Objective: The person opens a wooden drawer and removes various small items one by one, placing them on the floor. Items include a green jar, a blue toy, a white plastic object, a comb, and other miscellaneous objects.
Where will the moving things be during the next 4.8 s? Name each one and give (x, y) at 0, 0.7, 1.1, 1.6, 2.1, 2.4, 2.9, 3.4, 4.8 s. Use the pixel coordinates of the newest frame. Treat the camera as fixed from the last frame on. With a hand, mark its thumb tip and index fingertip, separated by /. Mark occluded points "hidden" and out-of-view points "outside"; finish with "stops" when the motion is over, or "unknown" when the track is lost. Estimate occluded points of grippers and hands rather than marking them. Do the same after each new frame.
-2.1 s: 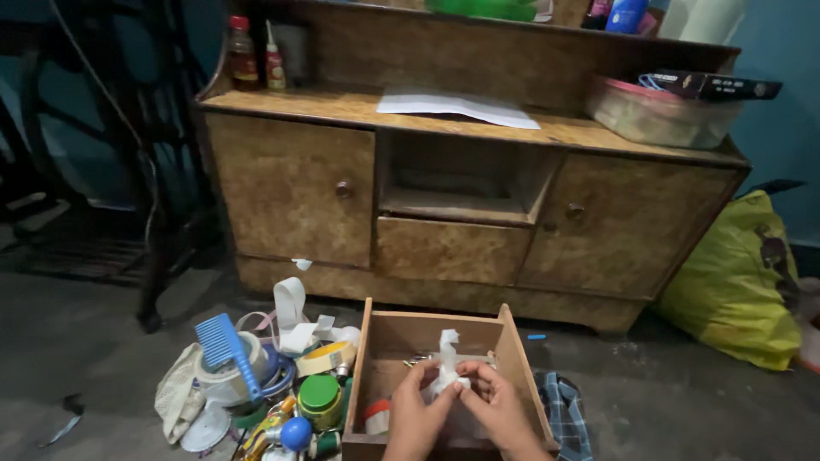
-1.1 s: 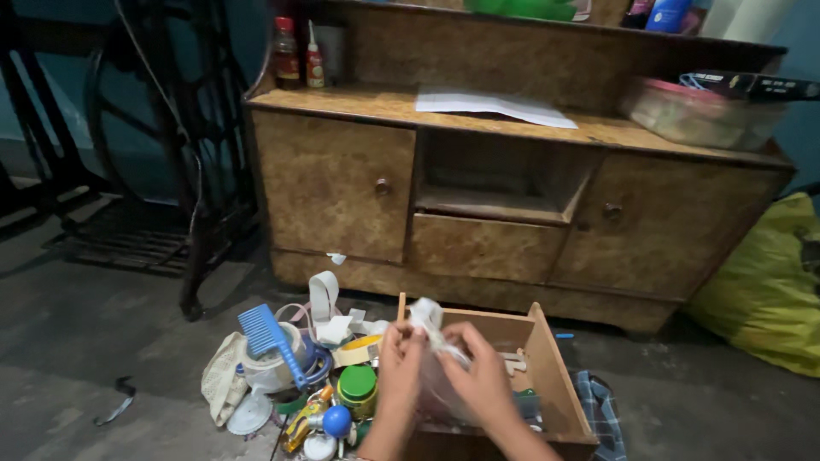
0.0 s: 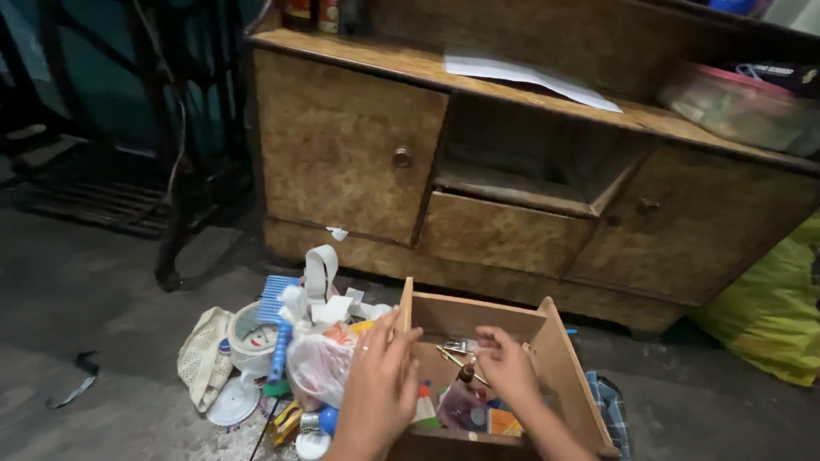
knotted translucent plastic bag: (320, 362) (320, 362) (320, 362) (320, 362) (320, 362) (320, 362) (320, 362) (320, 362) (259, 358)
small flat maroon packet: (459, 405) (459, 396) (462, 366) (447, 360) (408, 321) (386, 317) (353, 309) stops
small brown bottle with white cap: (466, 375) hidden hidden hidden hidden hidden (460, 374) (452, 356) hidden
left hand: (412, 363)/(414, 329) (418, 388)/(393, 362) (419, 388)/(391, 350) (435, 393)/(419, 351) (402, 347)/(391, 333) (349, 333)/(325, 307) (400, 343)/(388, 314) (410, 356)/(402, 333) (315, 343)/(308, 314)
right hand: (480, 351)/(480, 326) (464, 423)/(469, 372) (457, 366)/(459, 348) (467, 351)/(462, 345) (421, 353)/(413, 350) (388, 342)/(386, 322) (458, 359)/(462, 340) (477, 342)/(475, 330) (442, 346)/(438, 346)

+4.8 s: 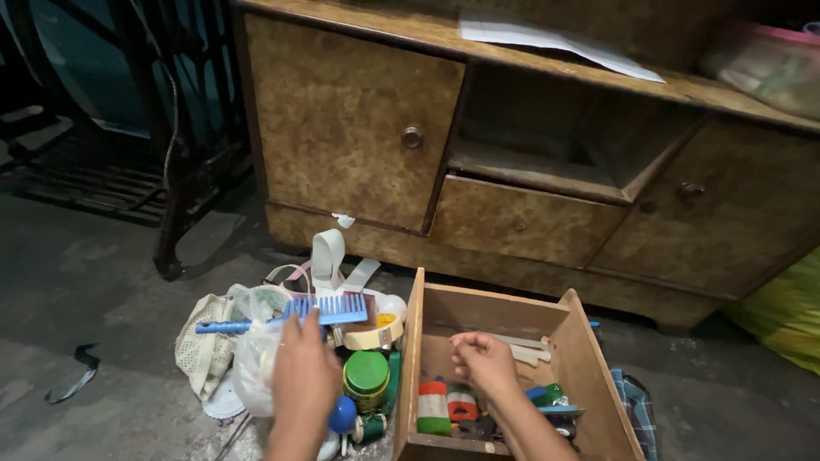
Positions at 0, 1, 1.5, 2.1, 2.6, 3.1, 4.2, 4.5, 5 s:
knotted translucent plastic bag: (260, 361) (290, 388) stops
bunch of white sticks: (528, 352) (528, 352) (528, 352) (501, 340) (496, 346) (489, 329) (349, 315) (350, 337) (350, 337)
bunch of small colourful tools and odds and ends: (484, 416) (484, 416) (484, 416) (484, 416) (484, 416) (484, 416) (484, 416) (484, 416) (511, 404)
left hand: (322, 343)/(314, 311) (392, 336)/(387, 322) (401, 351)/(399, 334) (407, 353)/(403, 338) (409, 355)/(408, 341) (390, 344)/(385, 326) (356, 330)/(338, 322) (431, 367)/(415, 340) (493, 415)/(473, 362)
right hand: (458, 344)/(454, 343) (442, 349)/(440, 350) (441, 363)/(439, 363) (513, 366)/(507, 335) (510, 368)/(513, 340) (505, 348)/(508, 336) (379, 335)/(378, 322) (489, 360)/(486, 347) (518, 439)/(507, 384)

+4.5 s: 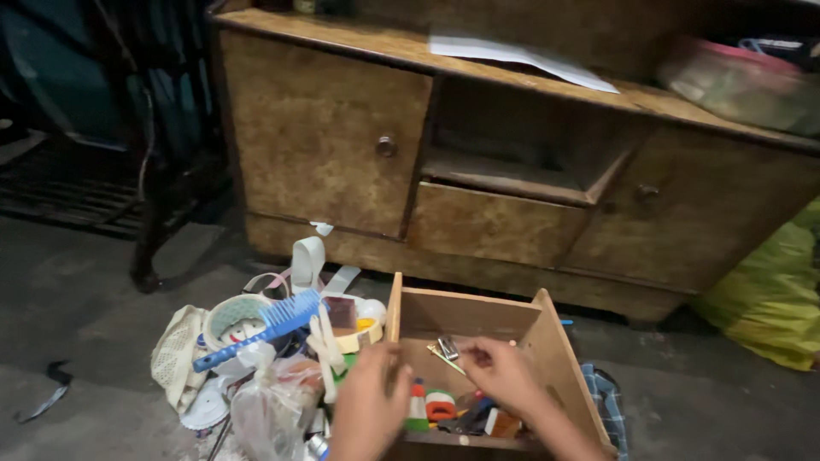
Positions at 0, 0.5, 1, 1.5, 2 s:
left hand: (404, 371)/(389, 345) (467, 415)/(447, 365) (453, 434)/(434, 402) (443, 421)/(433, 401) (436, 442)/(428, 430)
right hand: (463, 362)/(460, 350) (494, 439)/(484, 386) (489, 439)/(484, 393) (494, 438)/(486, 400) (494, 442)/(476, 401)

